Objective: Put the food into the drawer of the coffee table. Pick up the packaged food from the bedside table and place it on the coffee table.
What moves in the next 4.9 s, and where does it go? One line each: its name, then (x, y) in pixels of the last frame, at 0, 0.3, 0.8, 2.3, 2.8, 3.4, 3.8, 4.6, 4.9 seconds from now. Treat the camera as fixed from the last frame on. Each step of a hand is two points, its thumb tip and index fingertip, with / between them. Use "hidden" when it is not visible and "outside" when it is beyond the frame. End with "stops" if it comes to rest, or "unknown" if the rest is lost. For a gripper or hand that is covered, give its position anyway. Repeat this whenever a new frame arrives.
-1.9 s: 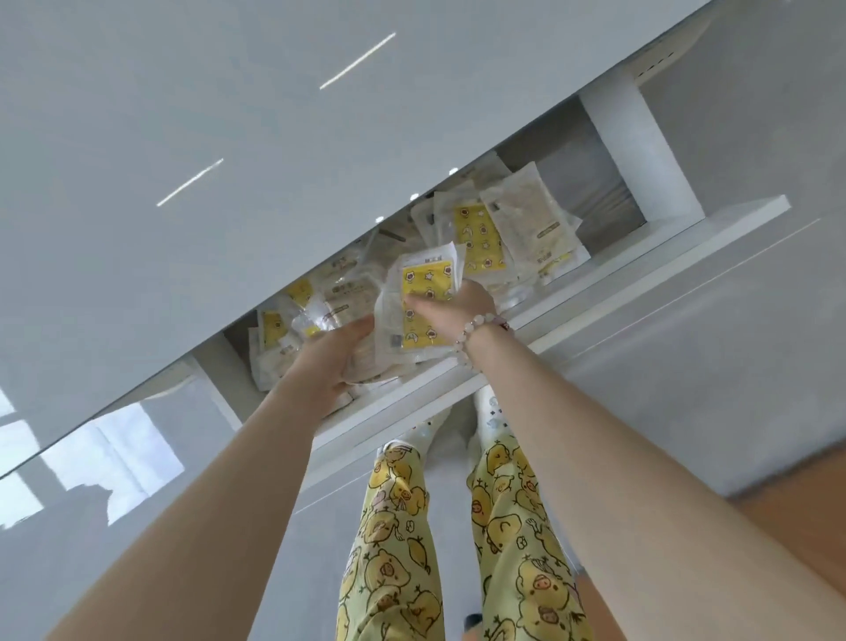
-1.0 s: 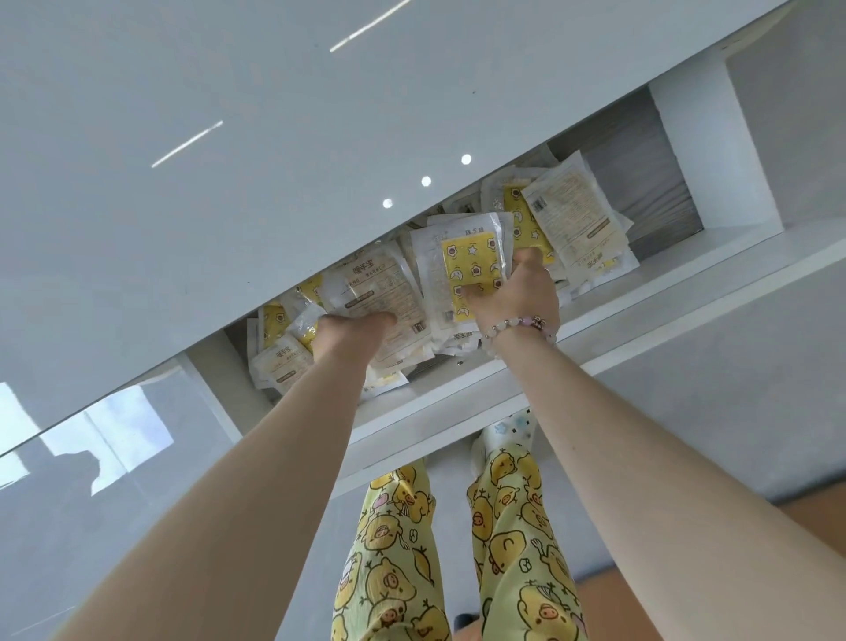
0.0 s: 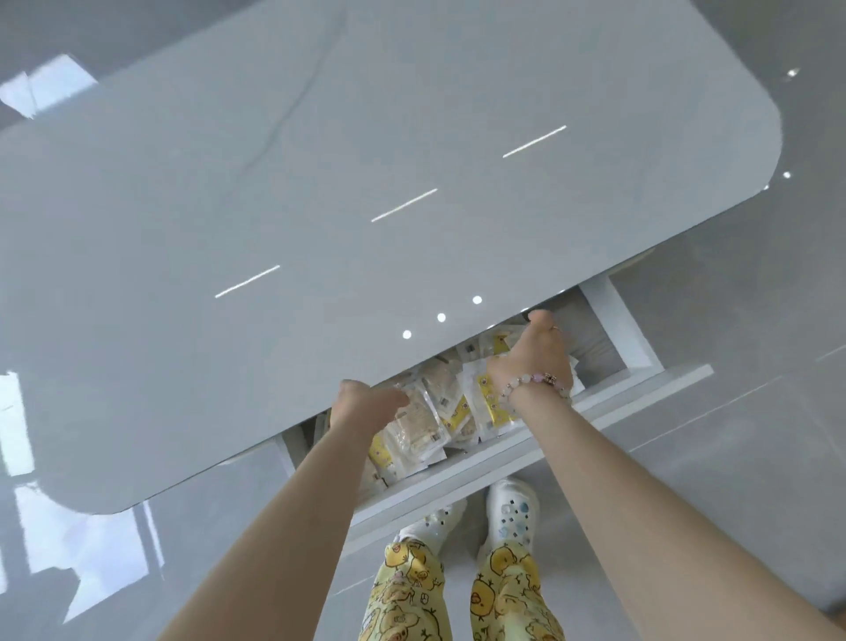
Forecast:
left hand: (401, 398)/(364, 396) (353, 253)/(307, 196) outside unknown
right hand: (501, 355)/(534, 318) (506, 204)/(520, 111) unknown

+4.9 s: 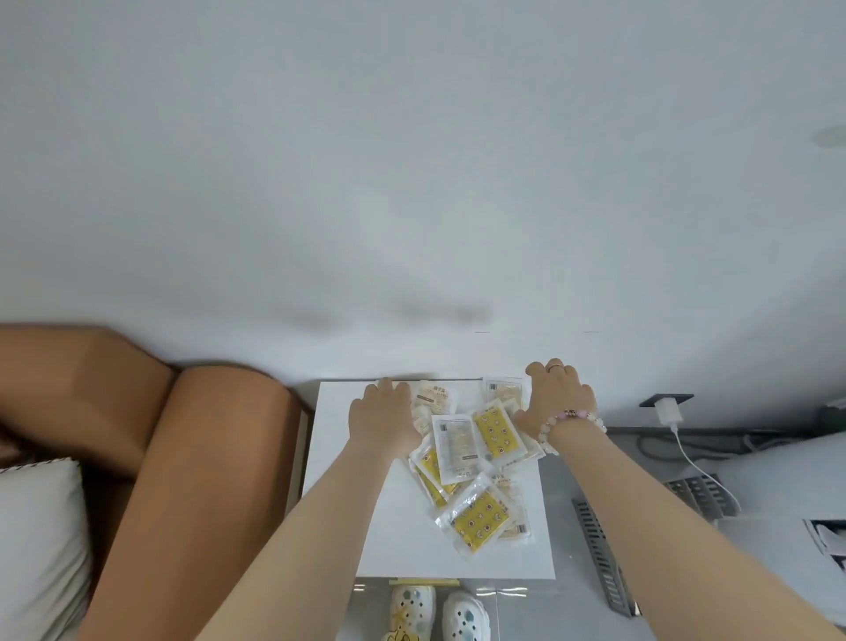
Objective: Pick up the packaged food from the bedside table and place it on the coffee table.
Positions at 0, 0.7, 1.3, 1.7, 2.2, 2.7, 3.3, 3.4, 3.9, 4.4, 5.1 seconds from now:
bunch of snack packets, white barcode side on top: (456, 448) (456, 448) (457, 444) (457, 438) (453, 435) (442, 423) (480, 405) (501, 397) (635, 366) (781, 444) outside
bunch of yellow patterned snack packets: (497, 432) (497, 432) (493, 432) (491, 432) (486, 430) (501, 420) (549, 439) (573, 441) (796, 442) outside hidden
left hand: (409, 426)/(403, 392) (451, 458)/(412, 456) (451, 451)/(413, 472) (455, 442)/(425, 462) (462, 438)/(443, 441) (451, 426)/(431, 430) (492, 402)/(473, 404) (517, 396)/(501, 395) (666, 377)/(645, 368) (829, 479)/(806, 466) outside
right hand: (522, 400)/(528, 369) (523, 466)/(553, 447) (486, 429)/(525, 425) (479, 437)/(513, 436) (473, 435)/(491, 435) (489, 422)/(502, 422) (534, 436)/(542, 445) (558, 434)/(568, 451) (761, 423)/(758, 444) outside outside

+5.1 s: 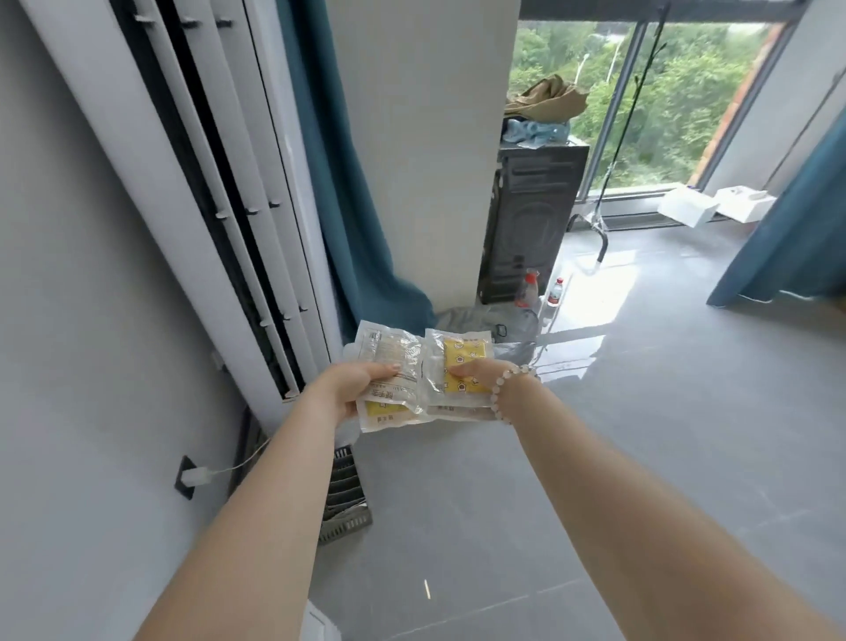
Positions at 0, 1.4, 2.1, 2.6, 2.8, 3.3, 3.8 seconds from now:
bunch of snack packets, white barcode side on top: (390, 371) outside outside outside outside outside hidden
bunch of yellow patterned snack packets: (461, 369) outside outside outside outside hidden hidden
left hand: (400, 374)/(400, 374) outside outside outside outside outside unknown
right hand: (441, 371)/(456, 377) outside outside outside outside unknown

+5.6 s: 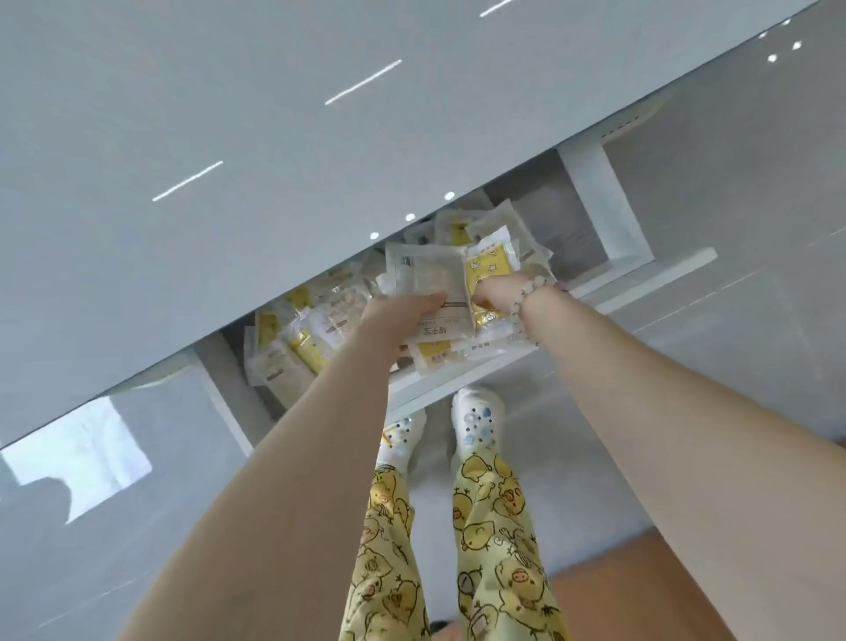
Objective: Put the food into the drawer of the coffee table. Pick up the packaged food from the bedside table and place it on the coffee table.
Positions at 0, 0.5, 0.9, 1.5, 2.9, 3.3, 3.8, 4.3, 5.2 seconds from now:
bunch of snack packets, white barcode side on top: (430, 293) (411, 269) (411, 269) (415, 264) hidden hidden hidden hidden hidden
bunch of yellow patterned snack packets: hidden (479, 247) (498, 239) (492, 237) hidden hidden hidden hidden hidden
left hand: (450, 297)/(427, 308) (421, 264)/(393, 274) (419, 271)/(365, 269) (411, 301)/(372, 269) unknown

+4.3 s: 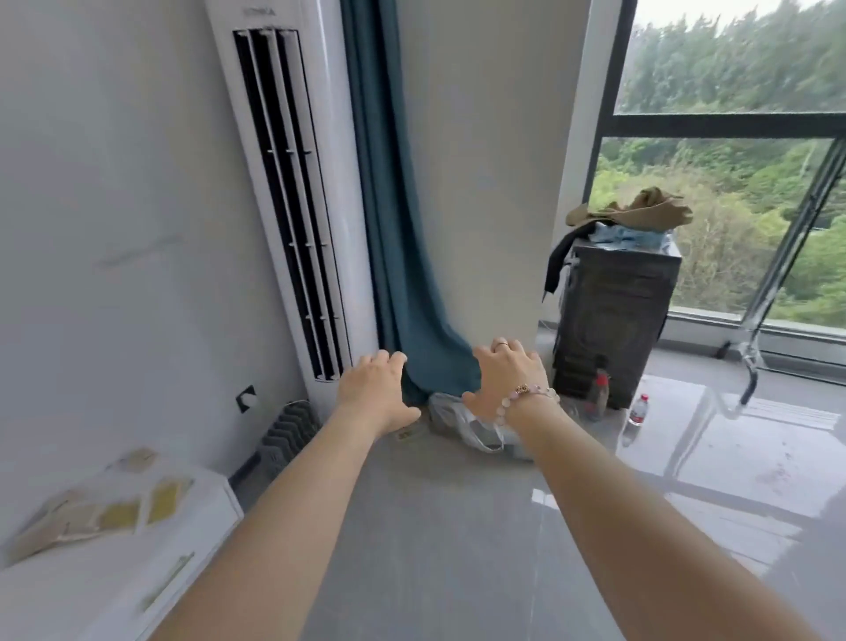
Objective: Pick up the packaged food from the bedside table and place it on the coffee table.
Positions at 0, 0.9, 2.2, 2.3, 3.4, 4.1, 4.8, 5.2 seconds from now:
bunch of yellow and clear snack packets: (119, 515) (119, 515) (119, 515) (119, 515) (118, 517) (117, 520) (122, 528) (93, 476)
bunch of yellow snack packets with clear edges: (164, 500) (164, 500) (164, 500) (164, 500) (162, 507) (169, 503) (168, 504) (152, 459)
left hand: (420, 401)/(404, 349) (109, 404)/(68, 369) outside outside (118, 512)/(48, 537) (114, 517)/(77, 530) (118, 521)/(99, 537) (90, 468)/(80, 482)
right hand: (463, 385)/(476, 354) (162, 376)/(166, 348) (43, 377)/(47, 364) (60, 384)/(66, 372) (144, 515)/(183, 480) (149, 516)/(193, 484) (154, 512)/(175, 501) (134, 462)/(161, 463)

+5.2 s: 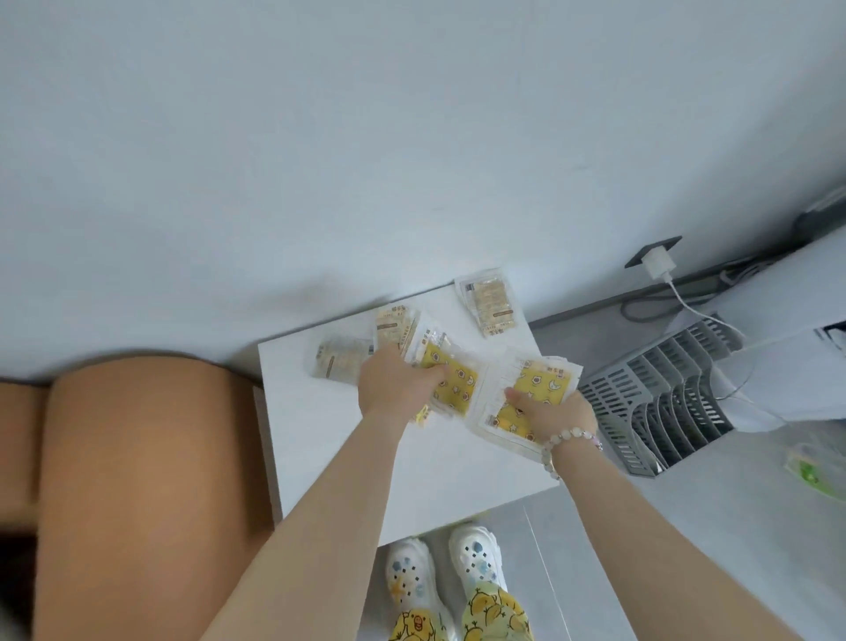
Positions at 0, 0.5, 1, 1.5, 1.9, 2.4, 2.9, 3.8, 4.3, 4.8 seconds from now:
bunch of yellow and clear snack packets: (447, 377) outside hidden hidden hidden hidden hidden hidden hidden hidden
bunch of yellow snack packets with clear edges: (531, 399) outside hidden hidden hidden hidden hidden hidden hidden hidden
left hand: (450, 367)/(427, 370) outside/(590, 11) unknown
right hand: (506, 387)/(537, 403) (791, 11)/(776, 135) unknown

